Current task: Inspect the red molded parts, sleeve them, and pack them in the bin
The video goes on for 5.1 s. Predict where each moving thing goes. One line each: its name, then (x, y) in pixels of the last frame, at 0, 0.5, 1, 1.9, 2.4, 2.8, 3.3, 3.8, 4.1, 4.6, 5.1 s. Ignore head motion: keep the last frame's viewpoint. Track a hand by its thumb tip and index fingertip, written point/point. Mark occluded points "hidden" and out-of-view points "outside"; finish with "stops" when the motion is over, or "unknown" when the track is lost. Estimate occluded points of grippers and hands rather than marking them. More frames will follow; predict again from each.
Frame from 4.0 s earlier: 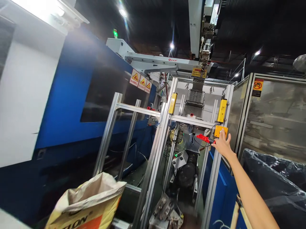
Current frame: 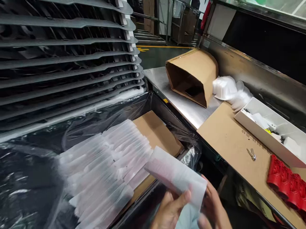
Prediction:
red molded part with black grip: (178, 180) (112, 169) (135, 178) (139, 171) stops
white foam sleeve: (176, 177) (112, 169) (135, 178) (139, 171) stops
left hand: (189, 191)/(188, 177) (146, 186)/(152, 175) (131, 191)/(132, 188) (142, 184)/(147, 175) (141, 192)/(153, 183) (134, 200)/(144, 187) (111, 215)/(122, 188) unknown

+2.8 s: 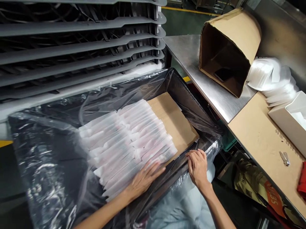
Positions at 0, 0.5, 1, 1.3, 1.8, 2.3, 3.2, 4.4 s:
left hand: (151, 177)/(160, 167) (131, 187)/(139, 165) unknown

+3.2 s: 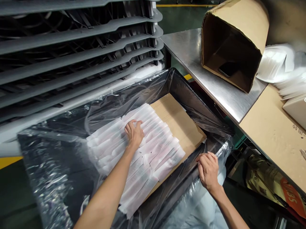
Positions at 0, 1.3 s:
left hand: (143, 128)/(140, 123) (171, 151)/(165, 139)

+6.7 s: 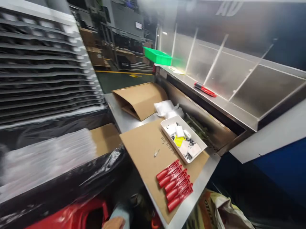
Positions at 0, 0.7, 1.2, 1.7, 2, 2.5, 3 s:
red molded part with black grip: hidden hidden (70, 183) (52, 185) (68, 179) (73, 180) (75, 177)

